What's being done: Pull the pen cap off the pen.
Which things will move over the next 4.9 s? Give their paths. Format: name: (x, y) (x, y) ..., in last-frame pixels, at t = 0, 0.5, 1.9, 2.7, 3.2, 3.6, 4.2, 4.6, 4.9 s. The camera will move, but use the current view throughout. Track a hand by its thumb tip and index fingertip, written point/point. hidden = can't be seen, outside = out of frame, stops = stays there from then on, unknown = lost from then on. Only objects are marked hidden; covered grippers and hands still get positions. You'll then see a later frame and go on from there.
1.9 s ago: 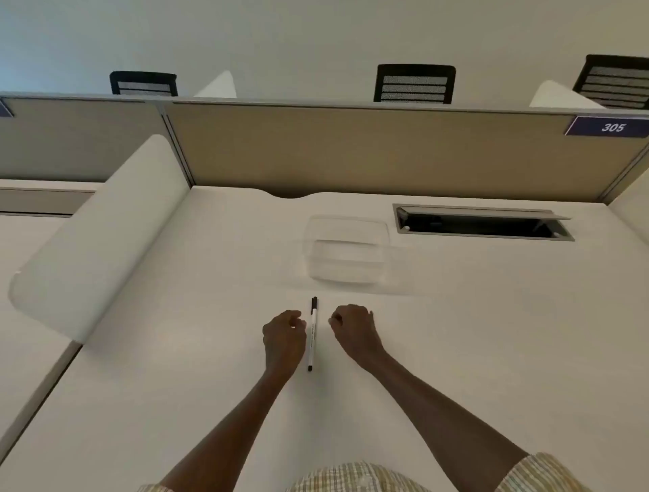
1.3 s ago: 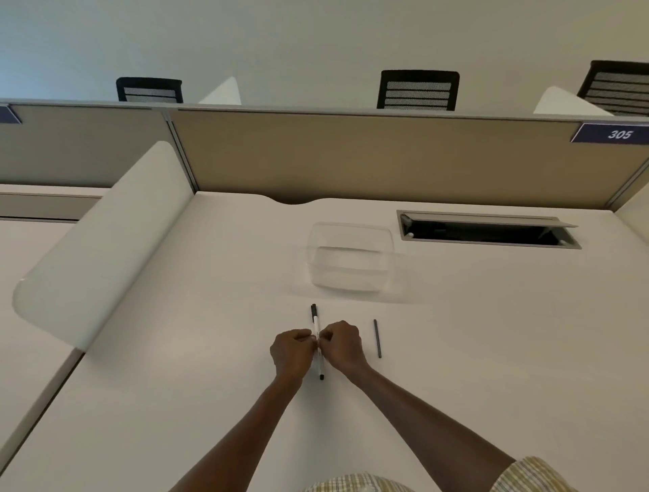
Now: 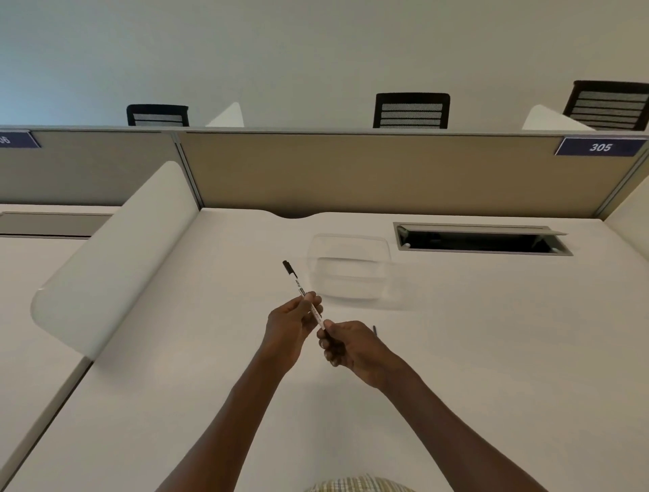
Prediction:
white pen with black cap: (308, 301) (308, 285) (292, 272) (293, 265) (290, 273) (289, 267) (285, 270) (278, 268) (278, 276)
left hand: (309, 299)/(318, 298) (309, 288)/(319, 283) (302, 272)/(311, 270) (299, 267)/(309, 264) (298, 272)/(308, 272) (295, 269)/(305, 265) (293, 270)/(305, 269) (290, 268)/(299, 265) (288, 273)/(297, 272)
right hand: (325, 321)/(317, 340) (325, 311)/(319, 323) (330, 288)/(327, 305) (326, 283)/(320, 296) (324, 284)/(317, 306) (322, 282)/(317, 295) (321, 278)/(313, 300) (321, 272)/(314, 296) (313, 286)/(319, 298)

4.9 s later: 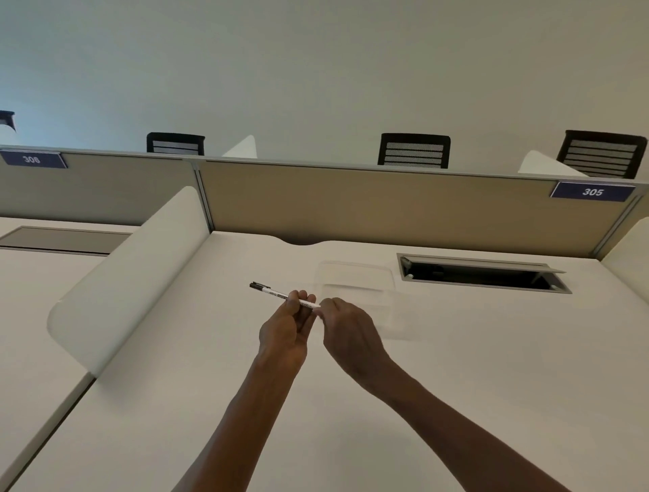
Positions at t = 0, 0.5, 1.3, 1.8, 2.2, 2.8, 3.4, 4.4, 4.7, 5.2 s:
white pen with black cap: (290, 298) (287, 286) (286, 285) (284, 292) (283, 288) (276, 288) (283, 308) (287, 332) stops
left hand: (299, 296)/(308, 296) (299, 286)/(307, 286) (295, 285)/(308, 288) (296, 292)/(304, 293) (308, 294)/(317, 291) (301, 293)/(312, 286) (305, 317)/(308, 294) (307, 326)/(318, 314) stops
right hand: (322, 310)/(328, 321) (327, 296)/(321, 317) (320, 292)/(309, 312) (320, 306)/(323, 317) (311, 296)/(310, 314) (308, 289)/(305, 316) (319, 303)/(320, 325) (334, 305)/(338, 329) (334, 314)/(334, 318) (340, 316)/(339, 321)

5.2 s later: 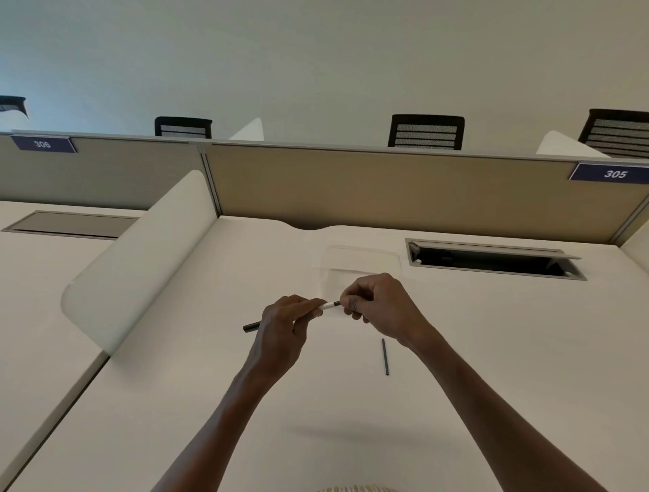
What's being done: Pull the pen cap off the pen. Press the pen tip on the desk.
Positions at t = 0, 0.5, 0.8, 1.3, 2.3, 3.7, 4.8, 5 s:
white pen with black cap: (291, 315) (292, 316) (290, 317) (295, 314) (301, 330) (335, 327) (319, 328) (317, 328)
short black pen end cap: (338, 303) (337, 301) (336, 297) (354, 285) (364, 352) hidden hidden hidden
left hand: (310, 309)/(323, 299) (309, 307)/(321, 297) (306, 307)/(317, 300) (307, 308)/(315, 298) (317, 324)/(321, 315) (330, 327)/(343, 314) (280, 364)/(266, 341) (282, 361)/(266, 339)
right hand: (344, 300)/(343, 305) (341, 288)/(347, 308) (344, 299)/(339, 295) (366, 290)/(358, 283) (364, 369)/(375, 371) (331, 329)/(328, 325) (319, 326)/(319, 304) (317, 326)/(317, 306)

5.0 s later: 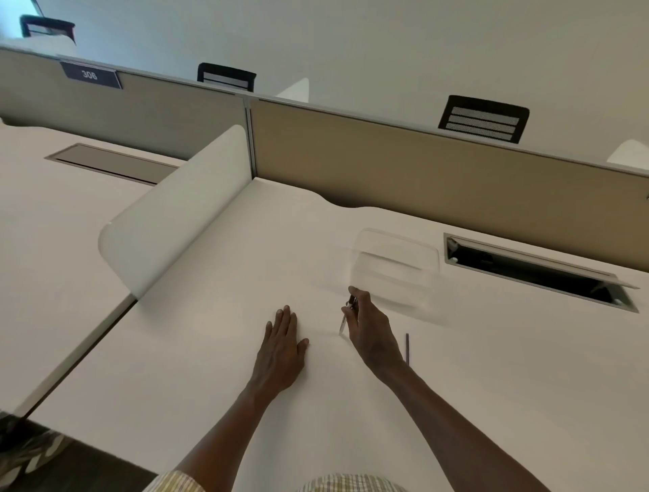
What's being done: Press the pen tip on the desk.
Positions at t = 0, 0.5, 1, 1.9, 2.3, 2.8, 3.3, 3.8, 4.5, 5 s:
right hand: (347, 310)/(350, 290) (350, 311)/(351, 293) (345, 311)/(346, 292) (346, 299)/(351, 281) (348, 306)/(351, 289) (346, 297)/(352, 280) (341, 307)/(341, 289) (340, 307)/(342, 289) (338, 305)/(339, 288) (341, 298)/(344, 280)

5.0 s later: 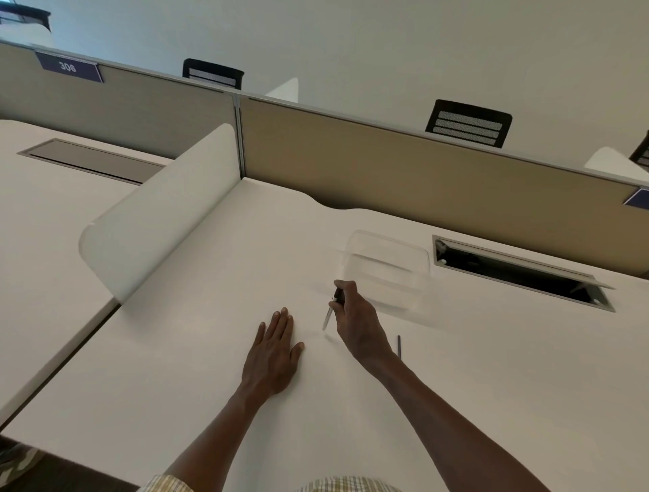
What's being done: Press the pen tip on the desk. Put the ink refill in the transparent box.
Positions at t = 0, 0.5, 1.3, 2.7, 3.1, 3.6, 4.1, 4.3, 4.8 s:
white pen with black cap: (333, 306) (334, 281) (332, 312) (353, 294) (335, 296) (312, 290) (296, 283) (302, 279) (310, 284)
thin dark ink refill: hidden hidden hidden (318, 311) (318, 311) (318, 311) (318, 311) (318, 306) (328, 300)
left hand: (298, 342)/(286, 314) (298, 342)/(286, 313) (298, 342)/(286, 314) (298, 335)/(288, 315) (324, 311)/(327, 302) (315, 298)/(315, 290) (301, 290)/(301, 285) (306, 286)/(305, 280) (315, 290)/(315, 284)
right hand: (334, 302)/(338, 283) (335, 281)/(343, 263) (331, 308)/(334, 289) (354, 281)/(362, 248) (335, 283)/(341, 251) (332, 271)/(340, 249) (321, 305)/(327, 312) (319, 306)/(325, 312) (330, 307)/(334, 313)

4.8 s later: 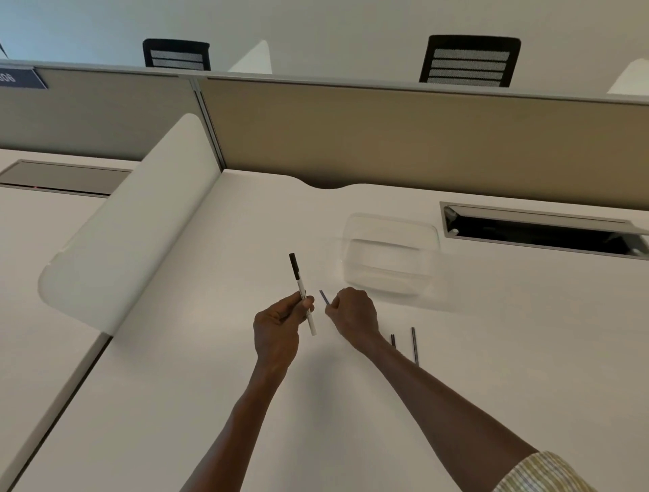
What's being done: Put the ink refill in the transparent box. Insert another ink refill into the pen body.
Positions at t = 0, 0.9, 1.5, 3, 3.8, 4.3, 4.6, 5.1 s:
white pen with black cap: (303, 294) (320, 286) (331, 289) (330, 338) (330, 340) (332, 342) (335, 343) (338, 343)
thin dark ink refill: (329, 303) (388, 249) (395, 252) stops
thin dark ink refill: (415, 347) (415, 347) (415, 347) (415, 347) (415, 347) (415, 347) (423, 353) (405, 303)
left hand: (310, 301)/(308, 293) (327, 293)/(328, 286) (336, 294)/(337, 288) (345, 341)/(350, 314) (332, 334)/(343, 332) (335, 336)/(347, 332) (340, 338)/(350, 334) (342, 338)/(354, 334)
right hand: (332, 310)/(337, 317) (397, 244)/(398, 248) (389, 243)/(392, 247) (362, 328)/(356, 321) (419, 290)/(417, 290) (412, 342)/(425, 337) (420, 343)/(424, 340) (413, 293)/(415, 274)

